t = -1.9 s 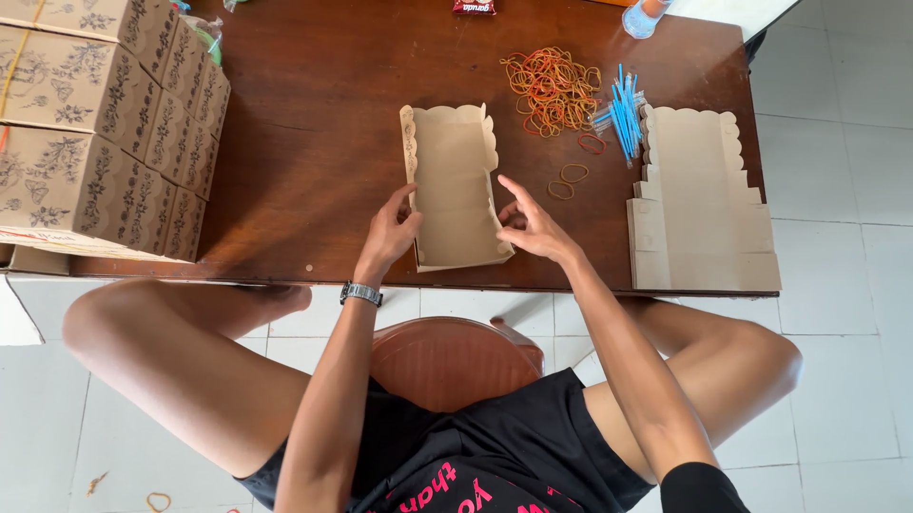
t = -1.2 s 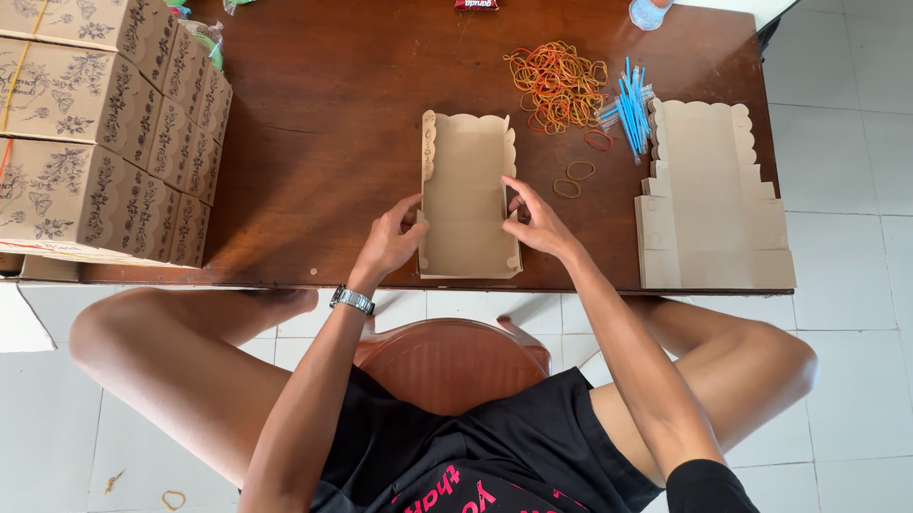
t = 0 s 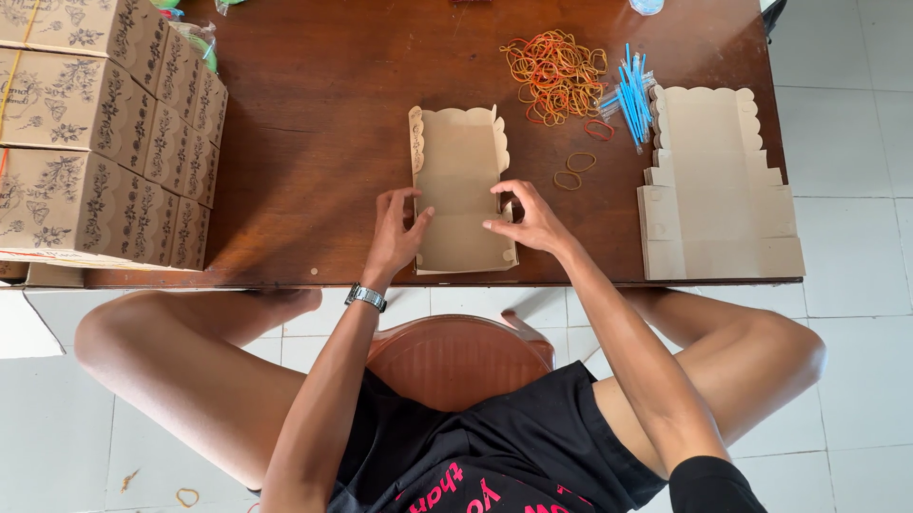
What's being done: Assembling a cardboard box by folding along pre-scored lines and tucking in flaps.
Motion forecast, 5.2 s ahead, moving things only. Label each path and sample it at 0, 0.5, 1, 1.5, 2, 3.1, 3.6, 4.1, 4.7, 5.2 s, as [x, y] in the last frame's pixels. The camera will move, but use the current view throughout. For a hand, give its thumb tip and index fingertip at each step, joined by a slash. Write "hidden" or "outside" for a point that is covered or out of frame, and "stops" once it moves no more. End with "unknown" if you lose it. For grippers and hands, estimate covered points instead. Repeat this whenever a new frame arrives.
brown cardboard box with scalloped lid: [462, 191] [462, 195] [467, 195] [467, 198] [468, 199] [470, 200] [469, 199] [471, 200] stops
left hand: [429, 213]/[420, 196] [428, 210]/[414, 209] [432, 215]/[405, 192] [438, 213]/[415, 209] [416, 221]/[419, 213] [423, 209]/[413, 223] [425, 222]/[412, 226] [424, 222]/[412, 224] [438, 225]/[425, 228] [437, 231]/[425, 231]
right hand: [489, 231]/[493, 192] [492, 221]/[509, 205] [488, 221]/[510, 198] [484, 220]/[500, 201] [505, 222]/[503, 208] [511, 219]/[522, 213] [505, 216]/[517, 210] [510, 221]/[522, 211] [454, 220]/[460, 221] [430, 218]/[429, 223]

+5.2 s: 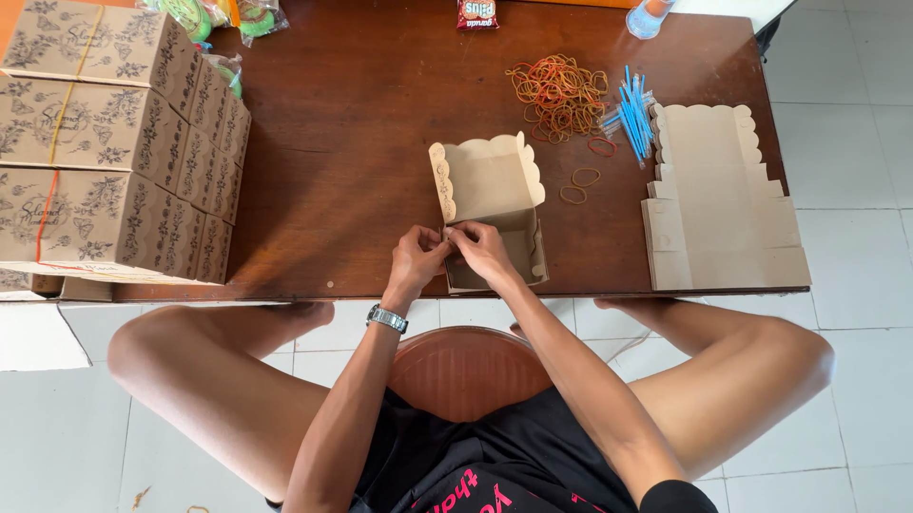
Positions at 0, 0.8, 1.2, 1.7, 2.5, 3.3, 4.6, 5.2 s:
left hand: [451, 243]/[439, 244] [445, 244]/[446, 241] [440, 241]/[442, 245] [442, 241]/[439, 251] [446, 241]/[450, 246] [448, 242]/[445, 246] [461, 266]/[439, 239] [468, 273]/[444, 231]

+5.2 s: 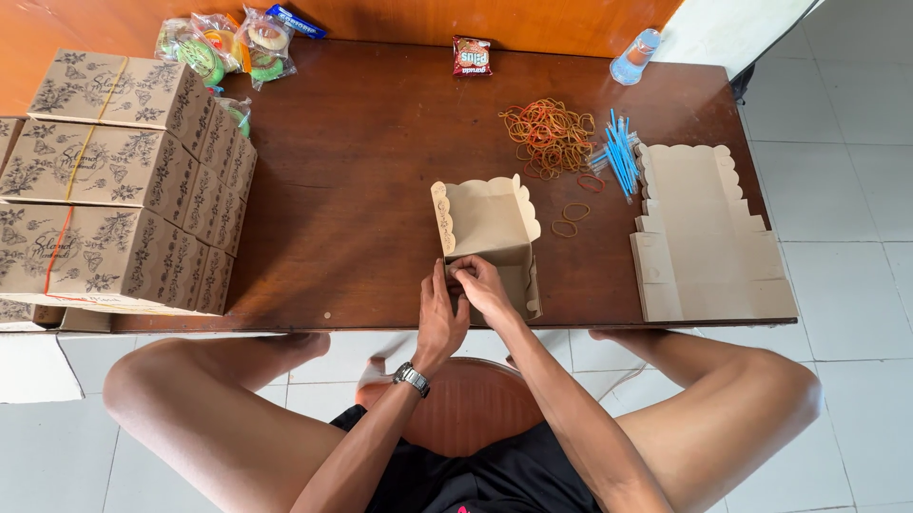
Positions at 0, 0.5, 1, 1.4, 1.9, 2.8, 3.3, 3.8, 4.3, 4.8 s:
left hand: [462, 301]/[440, 261] [463, 304]/[440, 258] [467, 309]/[440, 256] [468, 305]/[440, 256] [465, 307]/[435, 258] [454, 287]/[428, 254] [526, 258]/[516, 267] [535, 248]/[522, 259] [522, 262]/[519, 264] [521, 264]/[521, 264]
right hand: [449, 270]/[445, 267] [449, 270]/[448, 262] [451, 273]/[445, 265] [443, 269]/[441, 273] [451, 273]/[447, 282] [476, 259]/[477, 255] [541, 274]/[546, 271] [533, 279]/[532, 275] [534, 269]/[533, 264] [535, 262]/[530, 262]

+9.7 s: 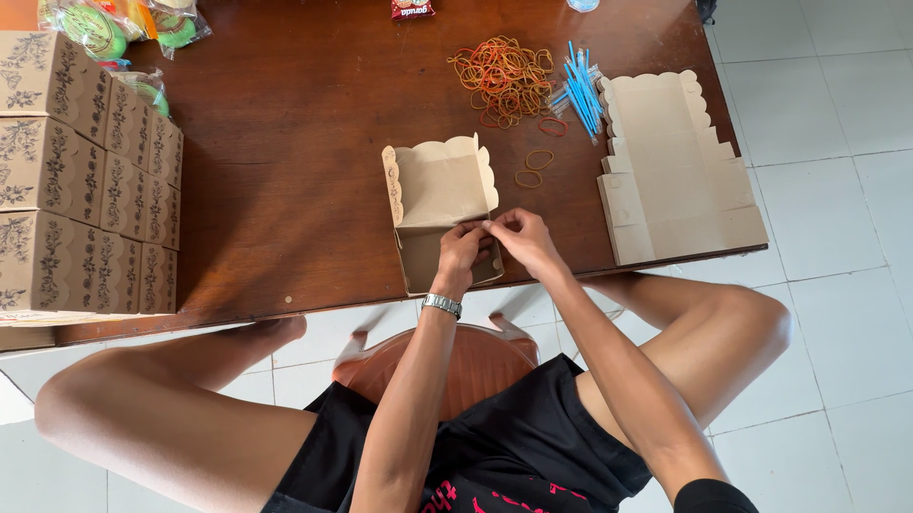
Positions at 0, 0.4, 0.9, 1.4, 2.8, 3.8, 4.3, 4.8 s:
left hand: [488, 229]/[487, 226] [488, 229]/[489, 225] [486, 229]/[482, 226] [483, 232]/[483, 228] [476, 219]/[481, 233] [393, 196]/[374, 168] [356, 212]/[356, 163] [355, 224]/[364, 177]
right hand: [485, 224]/[494, 225] [488, 224]/[496, 227] [488, 227]/[498, 228] [488, 229]/[497, 228] [487, 231]/[495, 232] [487, 231]/[494, 233] [475, 218]/[503, 214] [487, 190]/[484, 131]

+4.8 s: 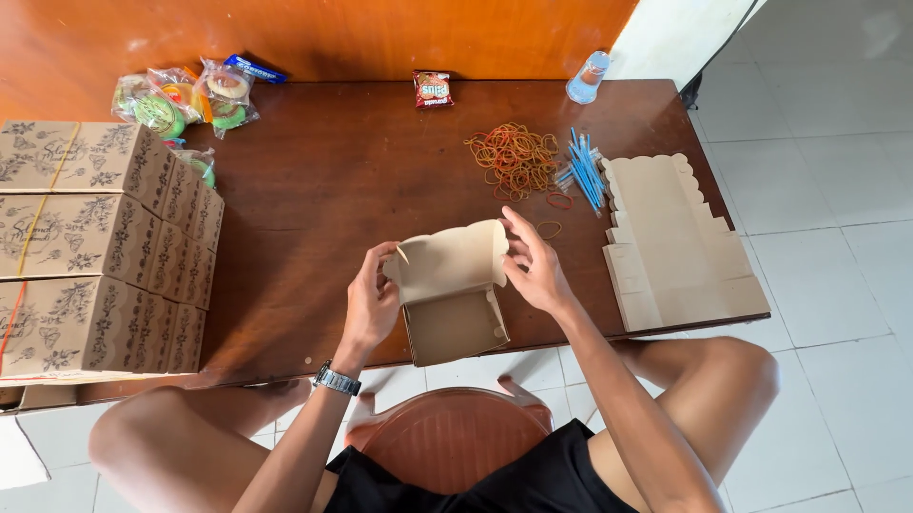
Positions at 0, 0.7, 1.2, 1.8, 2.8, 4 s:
left hand: [384, 290]/[396, 247] [381, 286]/[398, 249] [404, 277]/[398, 252] [403, 272]/[403, 258] [398, 282]/[384, 251] [389, 285]/[382, 254]
right hand: [507, 260]/[505, 210] [513, 251]/[502, 233] [492, 268]/[495, 250] stops

